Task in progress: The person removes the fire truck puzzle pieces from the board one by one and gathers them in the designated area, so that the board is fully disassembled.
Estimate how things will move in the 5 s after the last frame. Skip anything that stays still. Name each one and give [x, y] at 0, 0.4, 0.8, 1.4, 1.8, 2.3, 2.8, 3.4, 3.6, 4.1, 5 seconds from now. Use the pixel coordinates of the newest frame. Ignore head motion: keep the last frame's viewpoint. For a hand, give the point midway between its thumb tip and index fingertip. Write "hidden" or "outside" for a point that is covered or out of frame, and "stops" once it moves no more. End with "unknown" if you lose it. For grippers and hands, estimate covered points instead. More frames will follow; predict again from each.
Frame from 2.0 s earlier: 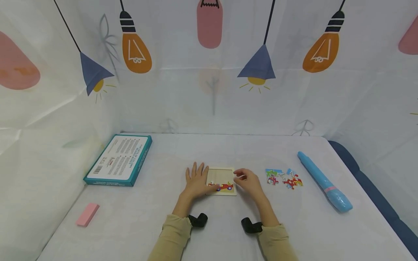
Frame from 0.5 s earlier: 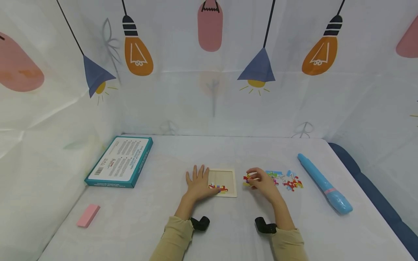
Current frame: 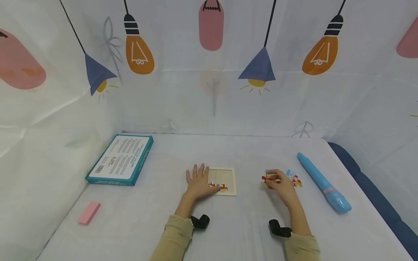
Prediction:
fire truck puzzle piece with wheel and yellow corner: [268, 180] [281, 184] [292, 191] [300, 194] stops
red fire truck puzzle piece with blue wheel: [221, 188] [221, 188] [221, 188] [221, 188] [221, 188] [221, 188] [221, 188] [221, 188] [221, 188] [220, 188] [230, 181]
right hand: [269, 178] [283, 185] [298, 191] [304, 195] [290, 183] [262, 177] [238, 179] [225, 183] [223, 187] [222, 193] [231, 182]

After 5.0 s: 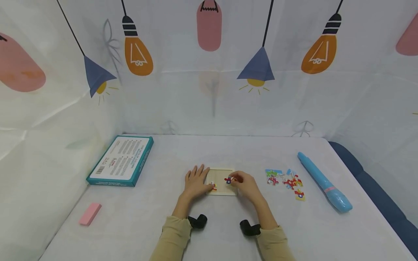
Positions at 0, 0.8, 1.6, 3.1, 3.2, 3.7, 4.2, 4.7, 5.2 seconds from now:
red fire truck puzzle piece with blue wheel: [230, 181] [259, 182] [276, 186] [285, 191] stops
right hand: [231, 182] [261, 183] [279, 187] [263, 179] [261, 179] [247, 179] [230, 181] [216, 186] [213, 188]

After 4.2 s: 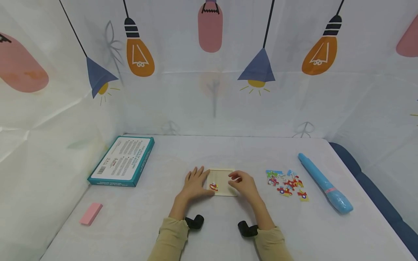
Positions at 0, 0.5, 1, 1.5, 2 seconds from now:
red, white and yellow corner puzzle piece: [214, 187] [214, 187] [214, 187] [219, 182] [249, 181]
right hand: [230, 182] [217, 186] [214, 189] [221, 182] [251, 179]

